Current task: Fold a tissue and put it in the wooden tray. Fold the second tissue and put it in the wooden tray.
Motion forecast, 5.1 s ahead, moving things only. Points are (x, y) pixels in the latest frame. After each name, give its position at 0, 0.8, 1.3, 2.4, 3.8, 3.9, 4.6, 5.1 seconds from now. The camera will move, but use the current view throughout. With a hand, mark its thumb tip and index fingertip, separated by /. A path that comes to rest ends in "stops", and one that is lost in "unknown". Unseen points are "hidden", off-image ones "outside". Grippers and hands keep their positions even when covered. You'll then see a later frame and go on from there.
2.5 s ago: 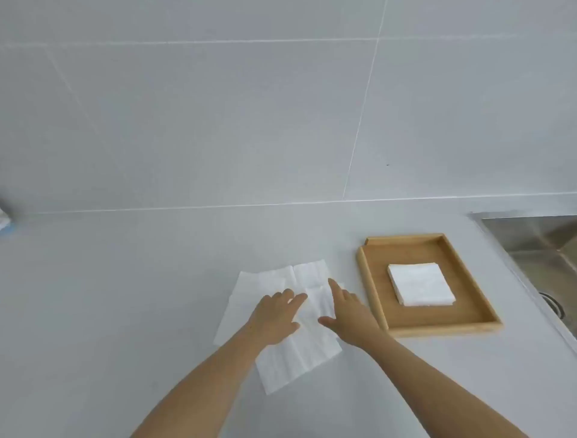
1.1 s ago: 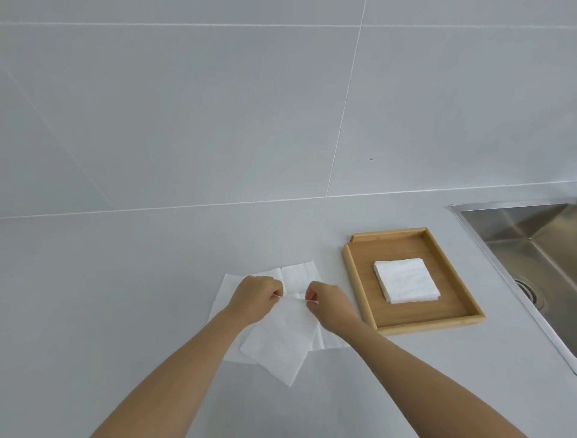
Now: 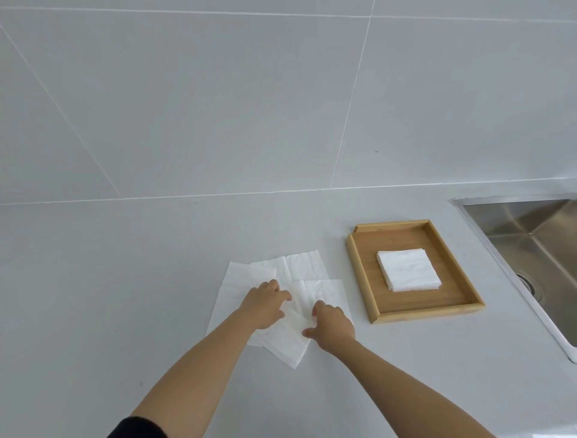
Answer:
white paper tissue: (287, 334) (280, 311) (359, 257) (408, 268) stops
white paper tissue: (233, 299) (233, 299) (233, 299) (233, 299) (241, 313) (241, 312) (233, 311) (235, 318)
left hand: (283, 309)/(290, 292) (280, 293)/(274, 286) (343, 256)/(335, 235) (394, 274)/(384, 252) (227, 275)/(238, 258) (226, 273)/(239, 262) (213, 291)/(208, 289) (213, 315)/(214, 300)
right hand: (304, 328)/(314, 313) (297, 316)/(307, 312) (372, 259)/(375, 253) (423, 266)/(417, 252) (257, 284)/(264, 268) (258, 284)/(264, 268) (256, 277)/(255, 278) (247, 304)/(246, 297)

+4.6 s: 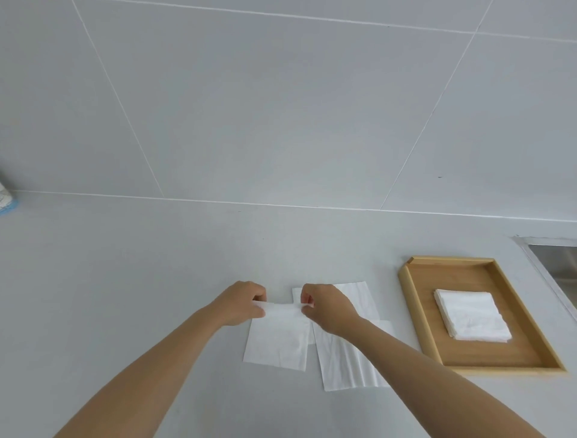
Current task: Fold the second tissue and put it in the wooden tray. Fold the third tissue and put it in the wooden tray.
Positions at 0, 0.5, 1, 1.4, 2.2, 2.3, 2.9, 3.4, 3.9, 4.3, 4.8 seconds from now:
white paper tissue: (278, 335) (275, 342) (275, 342) (297, 308) (467, 295) (475, 300) (478, 311) stops
white paper tissue: (350, 359) (350, 359) (350, 359) (350, 359) (350, 359) (350, 359) (350, 359) (350, 359) (350, 359) (357, 354) (350, 342)
left hand: (259, 311)/(257, 311) (257, 337)/(257, 319) (261, 323)/(260, 316) (278, 294)/(276, 295) (444, 293)/(439, 273) (450, 299)/(443, 275) (454, 306)/(449, 287) (400, 328)/(387, 280) (345, 354)/(305, 336) (330, 360)/(321, 356) (323, 300)/(328, 300)
right hand: (308, 303)/(305, 303) (295, 331)/(292, 321) (293, 323)/(296, 312) (313, 293)/(321, 298) (487, 295)/(473, 283) (495, 299)/(480, 284) (506, 316)/(485, 297) (433, 296)/(446, 259) (343, 335)/(334, 298) (337, 337)/(331, 307) (355, 299)/(351, 302)

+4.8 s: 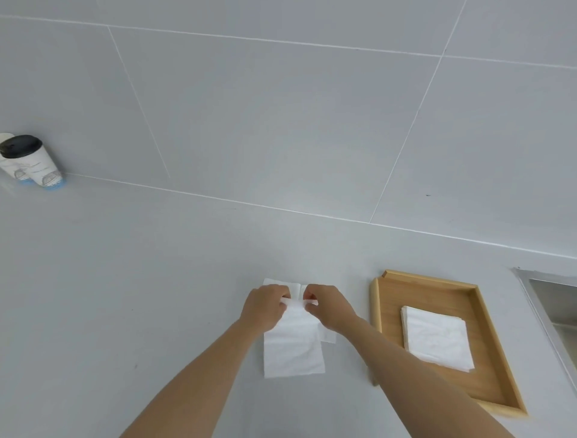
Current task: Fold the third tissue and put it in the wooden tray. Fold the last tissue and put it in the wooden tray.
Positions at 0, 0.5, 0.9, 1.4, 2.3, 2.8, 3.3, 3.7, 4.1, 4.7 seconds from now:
white paper tissue: (293, 340) (290, 345) (291, 344) (299, 332) (432, 317) (437, 337) stops
white paper tissue: (298, 293) (298, 293) (298, 293) (298, 293) (298, 293) (298, 293) (298, 293) (298, 293) (298, 293) (296, 310)
left hand: (277, 297)/(284, 299) (275, 365)/(274, 348) (277, 330)/(276, 308) (284, 316)/(281, 313) (408, 308)/(408, 293) (407, 329)/(409, 303) (414, 330)/(411, 299) (318, 289)/(308, 258) (277, 313)/(246, 299) (271, 280)/(281, 283)
right hand: (310, 301)/(305, 304) (295, 355)/(304, 350) (308, 333)/(310, 309) (314, 317)/(318, 322) (450, 326)/(444, 309) (472, 344)/(452, 319) (433, 315)/(446, 293) (347, 292)/(367, 260) (297, 294)/(310, 260) (304, 281)/(299, 273)

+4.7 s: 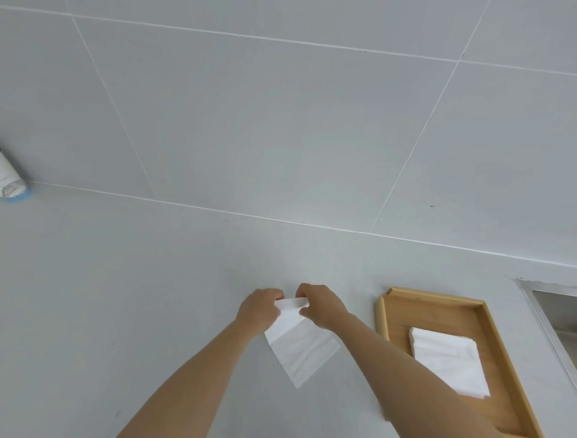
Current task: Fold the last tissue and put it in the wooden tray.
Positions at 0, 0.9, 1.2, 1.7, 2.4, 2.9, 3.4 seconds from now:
white paper tissue: (299, 340) (299, 339) (298, 340) (302, 350) (331, 325) (429, 323) (450, 361)
left hand: (270, 305)/(281, 308) (289, 351)/(282, 336) (279, 326)/(274, 298) (285, 347)/(281, 326) (308, 311)/(315, 306) (407, 326)/(404, 296) (428, 361)/(420, 320)
right hand: (306, 304)/(300, 295) (319, 351)/(311, 328) (311, 327)/(304, 295) (318, 342)/(309, 321) (344, 322)/(345, 307) (454, 336)/(447, 311) (479, 362)/(460, 334)

